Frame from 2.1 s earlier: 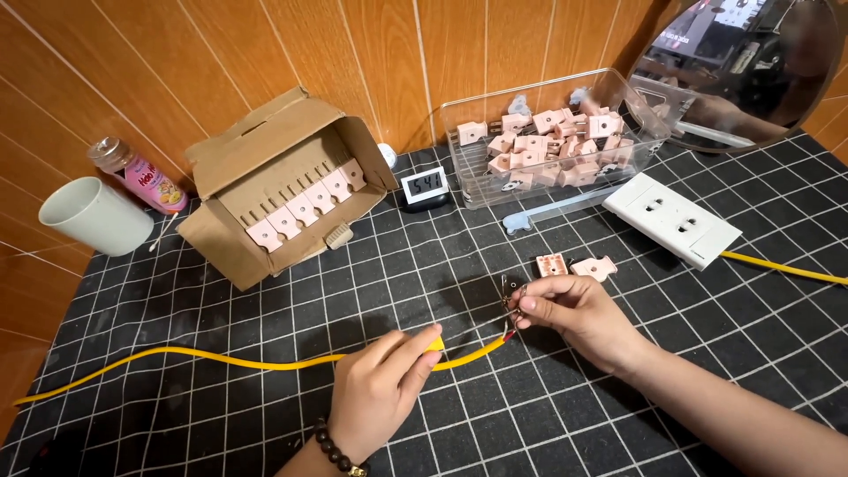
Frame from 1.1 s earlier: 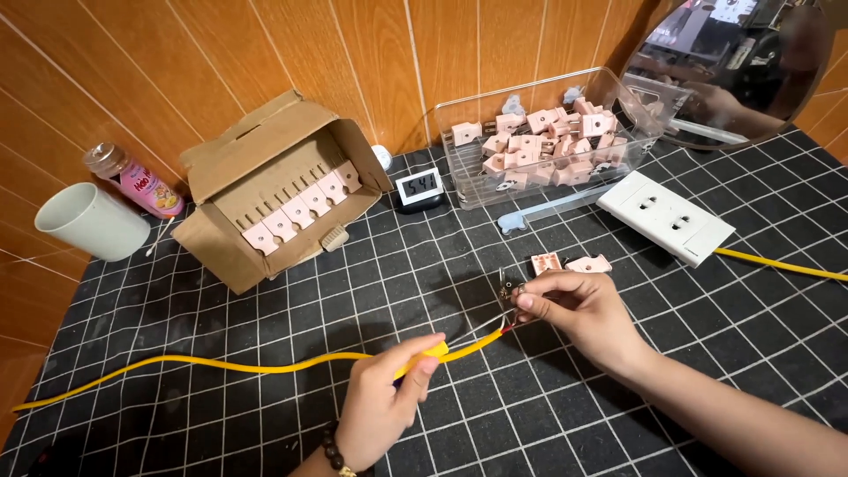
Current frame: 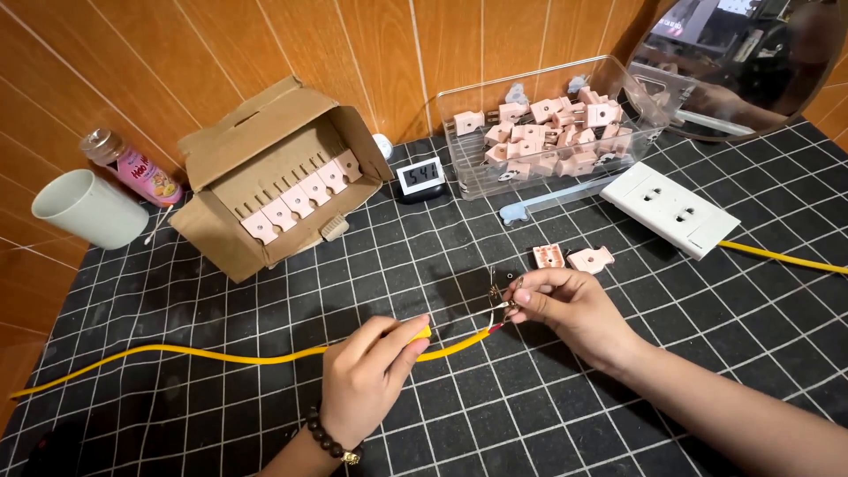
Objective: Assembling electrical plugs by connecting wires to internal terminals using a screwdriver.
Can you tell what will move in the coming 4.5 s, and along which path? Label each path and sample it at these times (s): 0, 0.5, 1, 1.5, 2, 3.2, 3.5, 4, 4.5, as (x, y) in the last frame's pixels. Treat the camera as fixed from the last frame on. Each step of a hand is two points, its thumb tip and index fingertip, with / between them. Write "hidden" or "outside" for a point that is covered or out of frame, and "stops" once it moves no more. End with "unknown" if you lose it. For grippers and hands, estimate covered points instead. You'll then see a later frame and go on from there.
yellow and blue screwdriver: (424, 333) (424, 332) (427, 336) (444, 355) (443, 363) (427, 338) (431, 337) (434, 338) (426, 336)
metal plug pin with screw terminal: (510, 299) (508, 302) (509, 302) (509, 303) (542, 258) (507, 290) stops
metal plug pin with screw terminal: (493, 288) (493, 288) (493, 288) (493, 288) (493, 288) (513, 313) (514, 314) (517, 307) (515, 305)
left hand: (424, 340)/(425, 319) (412, 340)/(434, 325) (425, 341)/(433, 322) (454, 363)/(444, 341) (445, 366)/(443, 353) (427, 340)/(427, 326) (420, 343)/(435, 322) (424, 344)/(438, 324) (416, 337)/(424, 313)
right hand: (521, 300)/(515, 289) (514, 305)/(508, 302) (514, 305)/(509, 298) (517, 299)/(510, 294) (541, 262)/(536, 257) (519, 304)/(508, 309) (515, 310)/(511, 313) (516, 302)/(512, 303) (518, 298)/(511, 303)

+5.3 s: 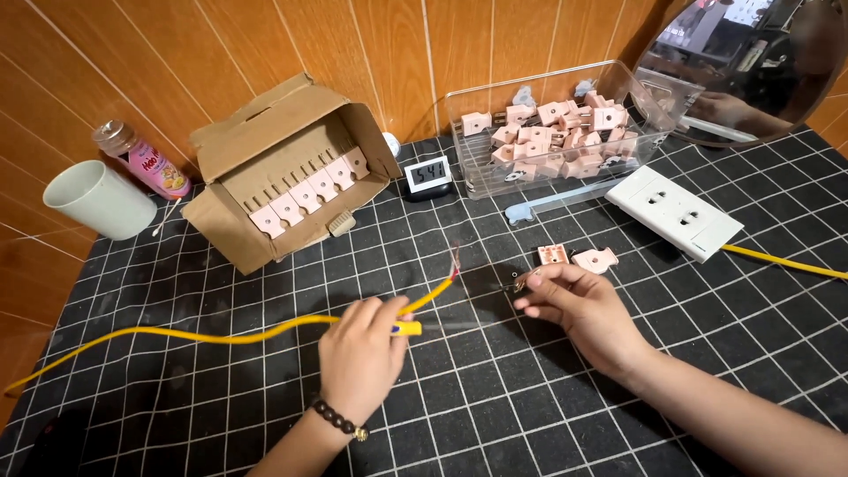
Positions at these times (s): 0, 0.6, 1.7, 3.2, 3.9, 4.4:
yellow and blue screwdriver: (412, 329) (448, 424) (421, 401) (439, 330) (445, 347) (441, 344)
yellow cable with stripped end: (238, 339) (225, 328) stops
pink plug casing half: (594, 260) (594, 260) (514, 333) (513, 327) (528, 302) (527, 304)
metal plug pin with screw terminal: (519, 282) (491, 399) (475, 377) (496, 323) (511, 294) (510, 296)
left hand: (409, 327)/(408, 305) (466, 388)/(483, 381) (455, 369)/(461, 363) (444, 351)/(440, 321) (438, 355)/(442, 347) (430, 344)/(438, 349)
right hand: (534, 286)/(524, 282) (487, 396)/(477, 399) (522, 315)/(495, 318) (499, 342)/(498, 343) (514, 310)/(517, 325) (516, 315)/(513, 305)

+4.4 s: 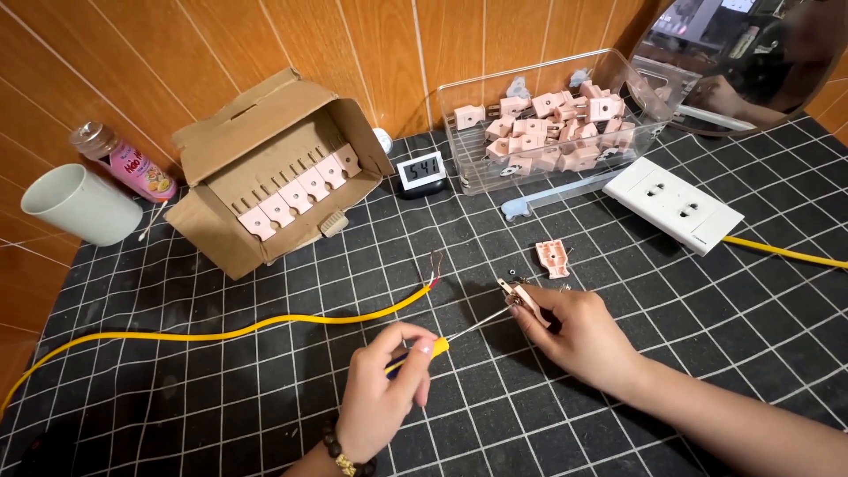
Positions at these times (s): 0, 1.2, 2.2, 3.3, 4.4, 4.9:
yellow and blue screwdriver: (441, 346) (443, 342) (436, 313) (423, 318) stops
pink plug casing half: (529, 302) (528, 303) (548, 266) (547, 270) (547, 312) (517, 326)
metal plug pin with screw terminal: (514, 281) (514, 281) (514, 281) hidden (484, 320) (474, 348)
metal plug pin with screw terminal: (510, 293) (510, 295) hidden (532, 255) (530, 281) (506, 302)
left hand: (429, 346)/(438, 350) (435, 349)/(451, 345) (423, 342)/(436, 317) (565, 48)/(571, 22) (484, 395)/(481, 357) (457, 358)/(470, 344)
right hand: (517, 313)/(513, 302) (514, 315)/(518, 315) (540, 267)/(543, 302) (542, 251)/(525, 273) (545, 300)/(525, 331) (511, 331)/(501, 357)

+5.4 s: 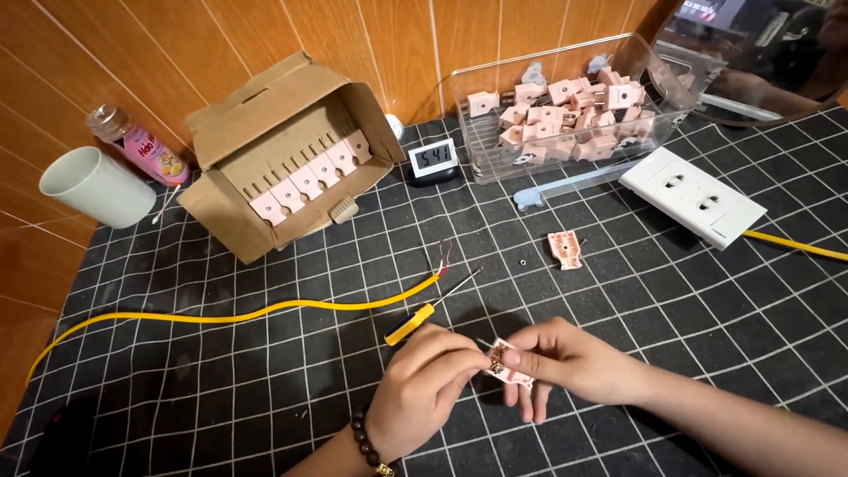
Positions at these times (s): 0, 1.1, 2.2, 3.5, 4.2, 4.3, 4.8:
yellow and blue screwdriver: (428, 309) (443, 319) (455, 335) (459, 330) (454, 331) stops
pink plug casing half: (510, 363) (533, 290) (536, 287) (542, 277) (538, 284) stops
metal plug pin with screw terminal: (493, 356) (519, 276) (523, 278) (529, 269) (526, 274) stops
metal plug pin with screw terminal: (498, 348) (532, 272) (531, 275) (544, 265) (539, 272) (538, 273) (533, 275)
left hand: (477, 361)/(486, 359) (442, 335)/(445, 309) (457, 353)/(451, 319) (452, 346)/(455, 318) (442, 342)/(452, 323) (441, 341)/(451, 322) (456, 352)/(449, 317)
right hand: (504, 360)/(503, 393) (525, 291)/(515, 310) (528, 298)/(537, 321) (535, 282)/(527, 302) (531, 295)/(522, 298) (530, 296)/(523, 304) (528, 300)/(525, 309)

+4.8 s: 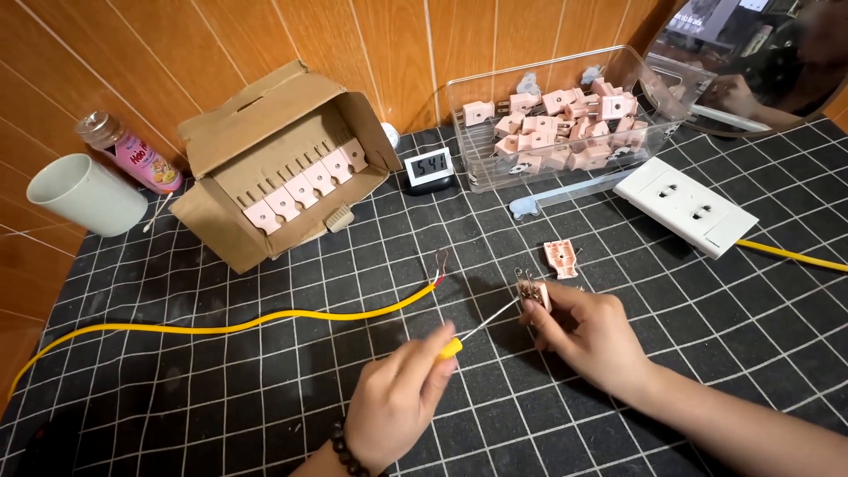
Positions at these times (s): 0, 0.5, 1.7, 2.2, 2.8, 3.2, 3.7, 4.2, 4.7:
yellow and blue screwdriver: (453, 346) (451, 341) (438, 316) stops
pink plug casing half: (535, 295) (534, 298) (573, 247) (569, 250) (518, 349) (521, 351) (523, 338) (514, 331) (505, 361)
pink plug casing half: (560, 258) (560, 258) (560, 258) (567, 266) (515, 386) (505, 386) (495, 383) (486, 369) (492, 365)
metal plug pin with screw terminal: (523, 286) (522, 290) (561, 236) (557, 243) (498, 342) (506, 341) (512, 325) (504, 313) (484, 328)
metal plug pin with screw terminal: (533, 284) (529, 287) (578, 233) (571, 238) (509, 331) (517, 331) (522, 317) (518, 309) (496, 326)
left hand: (456, 363)/(449, 327) (442, 353)/(458, 343) (427, 352)/(450, 321) (429, 352)/(449, 323) (506, 411)/(514, 382) (504, 414)/(502, 388) (502, 414)/(491, 391) (494, 392)/(477, 370) (497, 387)/(488, 368)
right hand: (527, 309)/(524, 318) (527, 310)/(521, 312) (569, 243)/(553, 249) (563, 252)/(556, 268) (514, 351)/(507, 372) (522, 352)/(511, 373) (523, 338)/(491, 354) (511, 338)/(488, 339) (514, 347)/(488, 376)

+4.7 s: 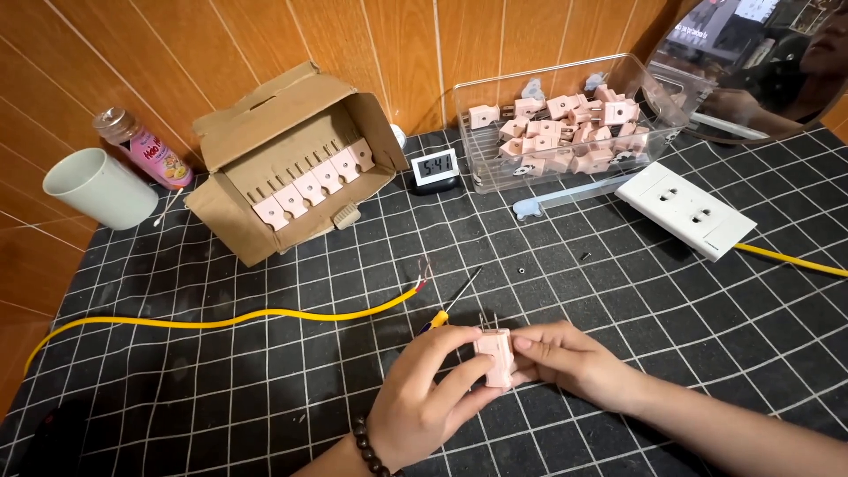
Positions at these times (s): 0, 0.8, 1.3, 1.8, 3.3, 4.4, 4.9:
pink plug casing half: (505, 356) (568, 267) (508, 378) (539, 288) (496, 338) (485, 361) (465, 341)
pink plug casing half: (493, 359) (563, 270) (515, 381) (541, 284) (493, 335) (481, 363) (461, 344)
metal plug pin with screw terminal: (485, 323) (551, 255) (541, 257) (529, 260) (478, 316) hidden hidden
metal plug pin with screw terminal: (497, 322) (559, 250) (551, 254) (541, 258) (490, 313) hidden hidden
left hand: (498, 380)/(488, 362) (488, 376)/(488, 330) (463, 354)/(469, 318) (497, 393)/(508, 381) (497, 381)/(493, 375) (483, 368)/(467, 305) (463, 352)/(446, 299)
right hand: (514, 343)/(488, 371) (562, 276)/(570, 257) (516, 379)/(478, 365) (541, 284)/(518, 290) (502, 369)/(481, 348) (500, 389)/(472, 364) (512, 352)/(490, 339)

